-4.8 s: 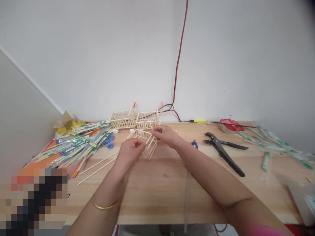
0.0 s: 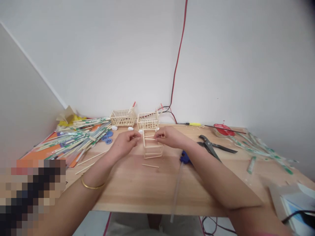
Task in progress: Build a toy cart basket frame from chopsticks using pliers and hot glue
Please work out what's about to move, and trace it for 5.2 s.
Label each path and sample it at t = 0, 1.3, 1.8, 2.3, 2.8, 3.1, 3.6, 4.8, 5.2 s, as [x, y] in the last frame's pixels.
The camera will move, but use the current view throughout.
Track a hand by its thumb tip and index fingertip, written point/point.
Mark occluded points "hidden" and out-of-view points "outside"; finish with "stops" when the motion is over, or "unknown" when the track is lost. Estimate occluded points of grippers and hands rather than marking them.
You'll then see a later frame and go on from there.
long wooden chopstick: [86, 168] [86, 168] [86, 168] [86, 168] [86, 168] [86, 168] [106, 156] [134, 139] [142, 139]
short chopstick piece: [150, 138] [152, 142] [154, 141] [154, 141] [155, 138] [149, 161] hidden [173, 146] [166, 155]
short chopstick piece: [151, 166] [151, 166] [151, 166] [151, 166] [151, 166] [151, 166] [149, 169] [173, 147] [168, 156]
left hand: [139, 138]/[141, 140] [148, 142]/[146, 146] [149, 142]/[147, 146] [148, 142]/[146, 147] [143, 134]/[141, 142] [135, 136]/[128, 146] [100, 160]/[99, 165] [143, 154]/[138, 150] [139, 153]/[139, 152]
right hand: [157, 139]/[156, 142] [158, 141]/[155, 144] [166, 141]/[160, 141] [164, 141]/[160, 142] [164, 138]/[163, 140] [161, 157]/[161, 161] [158, 169]/[159, 171] [171, 153]/[173, 154] [166, 162]/[166, 160]

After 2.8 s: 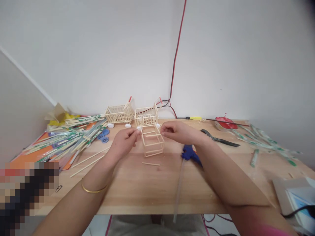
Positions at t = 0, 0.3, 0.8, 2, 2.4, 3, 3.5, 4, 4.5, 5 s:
chopstick basket frame: [153, 142] [153, 142] [153, 142] [153, 142] [150, 143] [129, 147] stops
long wooden chopstick: [89, 165] [89, 165] [103, 156] [132, 137] [140, 136] [99, 130] [156, 146] [155, 155] [158, 160] [158, 161]
short chopstick piece: [155, 136] [148, 161] hidden [173, 144] [167, 154] [157, 154] [165, 146] [172, 135] [163, 140] [169, 144]
short chopstick piece: [151, 164] [151, 164] [148, 168] [174, 144] [169, 154] [159, 154] [167, 147] [173, 136] [165, 140] [170, 145]
left hand: [140, 131]/[139, 140] [132, 134]/[125, 145] [95, 161]/[95, 166] [142, 154]/[136, 149] [138, 151]/[137, 151] [105, 141]/[102, 142] [174, 147]/[169, 149] [165, 146]/[166, 143] [167, 148]/[169, 149] [171, 150]/[172, 158]
right hand: [164, 135]/[163, 137] [161, 156]/[161, 160] [158, 167]/[159, 170] [172, 151]/[174, 151] [167, 161]/[166, 159] [158, 162]/[162, 160] [164, 156]/[170, 152] [170, 143]/[170, 138] [163, 151]/[172, 147] [169, 146]/[171, 152]

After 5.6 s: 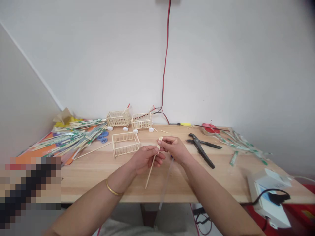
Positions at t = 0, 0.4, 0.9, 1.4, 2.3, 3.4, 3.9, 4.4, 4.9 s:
black cutting pliers: [201, 147] [201, 147] [201, 147] [201, 147] [201, 147] [201, 147] [201, 145] [201, 144] [176, 145]
long wooden chopstick: [153, 164] [152, 164] [152, 161] [154, 158] [158, 149] [156, 143] [156, 139] [156, 136] [155, 136]
left hand: [161, 149]/[164, 151] [161, 149]/[161, 152] [160, 146]/[165, 150] [162, 152]/[162, 155] [159, 152]/[163, 157] [155, 150]/[159, 155] [154, 146]/[157, 149] [154, 144]/[152, 150] [154, 143]/[156, 146]
right hand: [159, 142]/[159, 145] [157, 142]/[158, 137] [161, 139]/[161, 143] [164, 137]/[165, 143] stops

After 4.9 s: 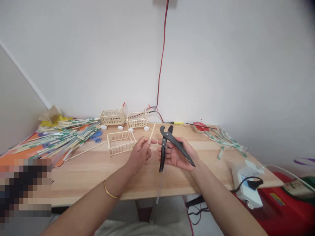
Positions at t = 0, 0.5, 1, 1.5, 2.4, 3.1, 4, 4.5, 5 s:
black cutting pliers: [171, 143] [161, 147] [175, 150] [163, 153] [162, 151] [169, 159] [168, 165] [176, 140] [167, 136]
long wooden chopstick: [152, 134] [152, 143] [153, 135] [157, 137] [157, 138] [154, 164] [145, 183] [151, 168] [157, 150]
left hand: [151, 141]/[152, 144] [154, 143]/[153, 146] [152, 141]/[151, 145] [154, 145]/[152, 148] [154, 145]/[153, 149] [158, 165]/[162, 139] [156, 171]/[165, 148] [161, 162]/[162, 140] [161, 151]/[162, 157]
right hand: [174, 138]/[159, 144] [173, 138]/[154, 152] [176, 170]/[167, 148] [173, 172]/[163, 150] [168, 161]/[165, 154] [175, 170]/[174, 170] [171, 174]/[176, 175] [164, 155]/[165, 152] [161, 149]/[161, 143]

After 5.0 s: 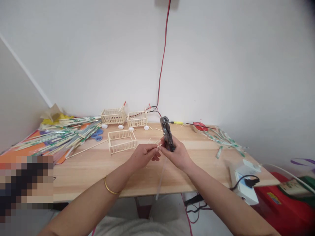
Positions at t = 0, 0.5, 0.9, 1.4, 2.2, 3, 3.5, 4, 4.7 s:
black cutting pliers: [167, 134] [162, 135] [161, 131] [161, 131] [167, 125] [174, 125] [175, 130] [167, 145] [162, 148]
long wooden chopstick: [157, 148] [156, 161] [154, 164] [153, 162] [154, 153] [157, 145] [154, 134] [154, 132] [158, 135]
left hand: [161, 149]/[162, 155] [158, 148]/[159, 154] [159, 148]/[159, 155] [160, 149]/[158, 154] [159, 148]/[158, 153] [157, 150]/[152, 151] [153, 141]/[151, 143] [153, 140]/[151, 143] [156, 141]/[152, 145]
right hand: [161, 147]/[161, 141] [160, 148]/[157, 144] [159, 147]/[157, 143] [158, 146]/[157, 142] [162, 140]/[162, 137] [166, 136]/[168, 134] [169, 140]/[171, 140] [171, 156]/[170, 149] [167, 157]/[169, 154]

